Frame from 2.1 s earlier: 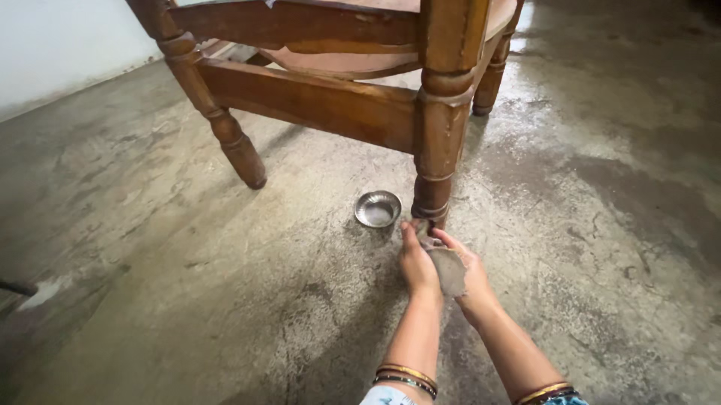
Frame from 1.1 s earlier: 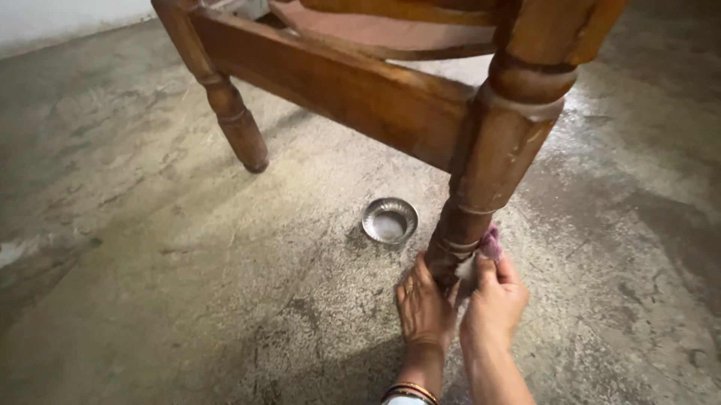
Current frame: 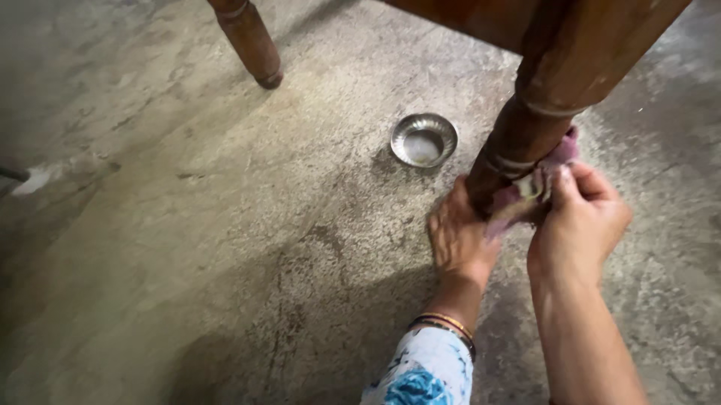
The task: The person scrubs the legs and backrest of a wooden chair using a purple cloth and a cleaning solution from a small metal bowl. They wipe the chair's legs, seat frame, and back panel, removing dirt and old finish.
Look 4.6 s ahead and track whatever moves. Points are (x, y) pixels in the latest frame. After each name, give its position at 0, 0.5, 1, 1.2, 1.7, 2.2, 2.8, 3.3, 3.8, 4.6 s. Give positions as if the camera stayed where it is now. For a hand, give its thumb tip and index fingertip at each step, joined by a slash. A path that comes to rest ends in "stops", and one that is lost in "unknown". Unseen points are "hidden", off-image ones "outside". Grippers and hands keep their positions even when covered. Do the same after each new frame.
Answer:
purple and grey scrubbing cloth: (534, 188) (504, 217) (502, 194) (490, 220) (494, 212) (482, 222) (473, 160) (455, 190) (452, 195) (476, 181)
left hand: (502, 209)/(454, 173) (496, 215)/(449, 170) (478, 228)/(473, 188) (456, 220)/(453, 176) (466, 227)/(462, 186) (463, 214)/(452, 171) (454, 211)/(441, 177) (446, 208)/(444, 180) (459, 223)/(464, 205) (473, 153)/(467, 133)
right hand: (557, 180)/(547, 177) (528, 181)/(525, 185) (526, 185)/(519, 185) (513, 195)/(508, 191) (525, 203)/(521, 201) (510, 198)/(507, 198) (469, 188)/(467, 182) (457, 209)/(448, 193) (449, 220)/(443, 204) (493, 214)/(523, 179)

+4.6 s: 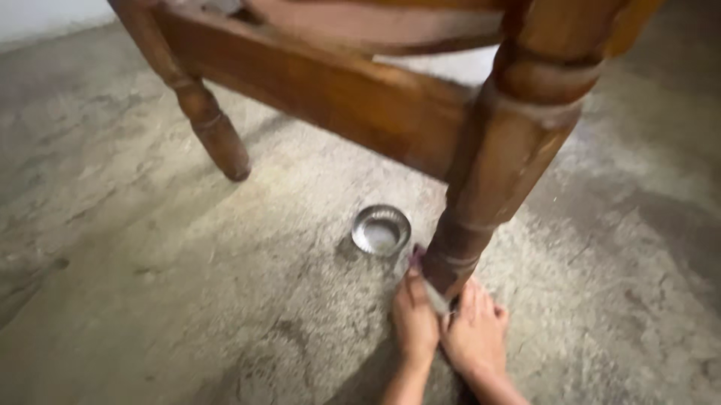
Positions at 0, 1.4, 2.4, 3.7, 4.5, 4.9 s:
purple and grey scrubbing cloth: (428, 286) (462, 289) (454, 278) (452, 288) (491, 274) (511, 249)
left hand: (423, 262)/(417, 241) (437, 227)/(457, 225) (425, 258)/(445, 245) (445, 275)/(433, 253) (516, 292)/(462, 238) (516, 277)/(492, 233)
right hand: (448, 312)/(471, 277) (457, 312)/(481, 279) (452, 313)/(479, 281) (462, 319)/(480, 285) stops

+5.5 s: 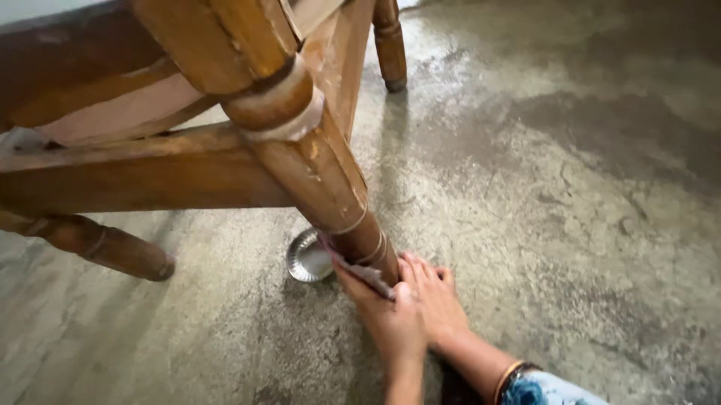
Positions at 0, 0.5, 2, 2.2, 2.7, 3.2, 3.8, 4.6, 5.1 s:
purple and grey scrubbing cloth: (363, 273) (376, 299) (352, 272) (347, 258) (355, 306) (414, 272) (400, 278) (401, 278) (391, 281)
left hand: (403, 289)/(339, 263) (332, 269)/(355, 252) (310, 268)/(336, 245) (315, 267)/(351, 246) (393, 328)/(349, 300) (401, 321)/(342, 296) (397, 294)/(345, 284) stops
right hand: (399, 294)/(403, 256) (404, 302)/(405, 257) (393, 290)/(402, 252) (399, 297)/(406, 261) (414, 283)/(414, 268) (435, 272)/(427, 261) (407, 252)/(400, 247) (411, 264)/(408, 249) (399, 257)/(395, 244)

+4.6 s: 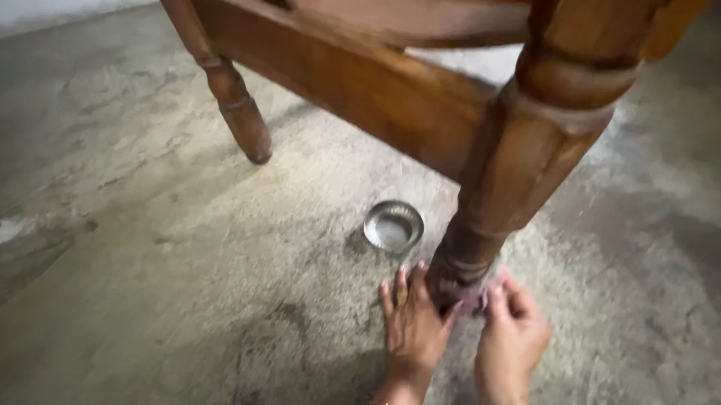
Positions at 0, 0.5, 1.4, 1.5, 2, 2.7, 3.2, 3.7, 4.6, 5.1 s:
purple and grey scrubbing cloth: (473, 298) (472, 295) (461, 282) (450, 282) (368, 227) (480, 283) (467, 270) (484, 286) (453, 256) (455, 270)
left hand: (456, 311)/(416, 269) (462, 308)/(418, 268) (454, 309)/(423, 274) (447, 305)/(423, 275) (435, 307)/(418, 276) (447, 301)/(416, 264) (456, 304)/(414, 265) (457, 303)/(411, 264) (444, 304)/(407, 264) (451, 304)/(407, 264)
right hand: (494, 293)/(497, 278) (497, 280)/(498, 265) (480, 276)/(487, 270) (446, 284)/(454, 278) (367, 256)/(365, 235) (471, 305)/(486, 282) (439, 271)/(476, 244) (457, 300)/(475, 276) (427, 250)/(458, 237) (432, 266)/(440, 239)

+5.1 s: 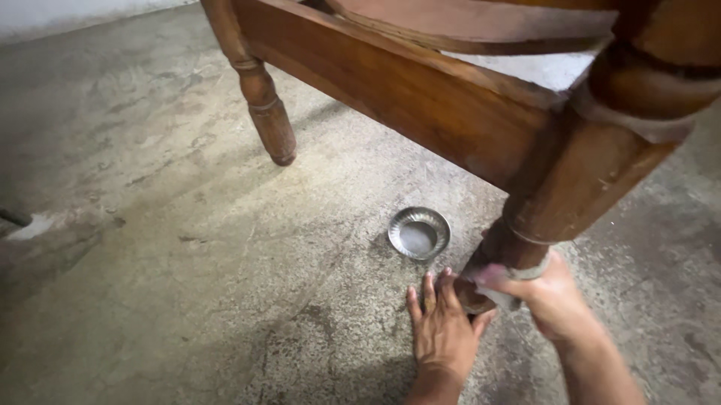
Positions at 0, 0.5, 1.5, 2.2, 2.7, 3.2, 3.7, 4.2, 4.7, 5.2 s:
purple and grey scrubbing cloth: (504, 279) (498, 271) (507, 266) (439, 318) (450, 275) (451, 263) (448, 259) (454, 261) (453, 271) (448, 277)
left hand: (490, 312)/(442, 271) (487, 309)/(439, 268) (487, 318)/(456, 270) (403, 287)/(418, 287) (450, 264)/(463, 258) (459, 263)/(468, 259) (451, 255)/(462, 253) (456, 257)/(475, 254) (459, 270)/(468, 264) (462, 273)/(448, 259)
right hand: (481, 276)/(484, 246) (472, 270)/(486, 244) (478, 261)/(499, 259) (483, 343)/(493, 303) (468, 312)/(500, 281) (462, 307)/(494, 287) (472, 315)/(489, 292) (478, 314)/(492, 291) (483, 315)/(497, 292) (479, 311)/(494, 293)

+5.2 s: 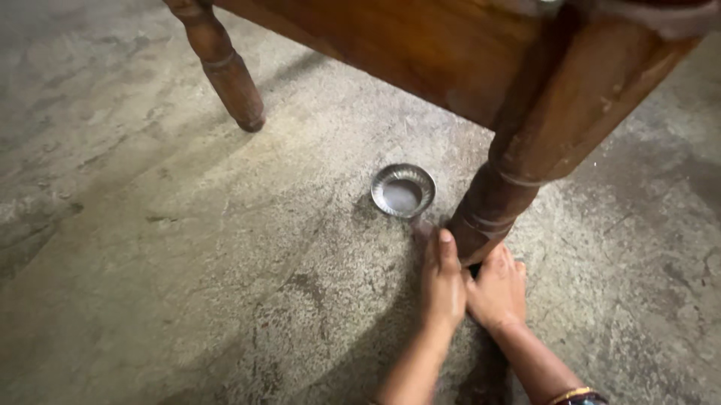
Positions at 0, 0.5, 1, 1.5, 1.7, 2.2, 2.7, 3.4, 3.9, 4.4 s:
purple and grey scrubbing cloth: (427, 233) (434, 231) (457, 238) (472, 250) (471, 239) (463, 258) (460, 257) (456, 243) (465, 259) (480, 252)
left hand: (440, 227)/(428, 214) (450, 239)/(431, 221) (480, 254)/(457, 237) (487, 252)/(478, 246) (486, 258)/(475, 256) (476, 263)/(464, 265) (473, 264)/(463, 263) (463, 253)/(445, 255) (482, 268)/(466, 264) (491, 259)/(473, 253)
right hand: (462, 264)/(477, 245) (458, 256)/(476, 243) (463, 259)/(472, 238) (463, 262)/(480, 235) (467, 264)/(482, 235) (478, 270)/(486, 237) (474, 266)/(488, 240) (480, 272)/(490, 240) (476, 274)/(488, 241) (476, 278)/(478, 245)

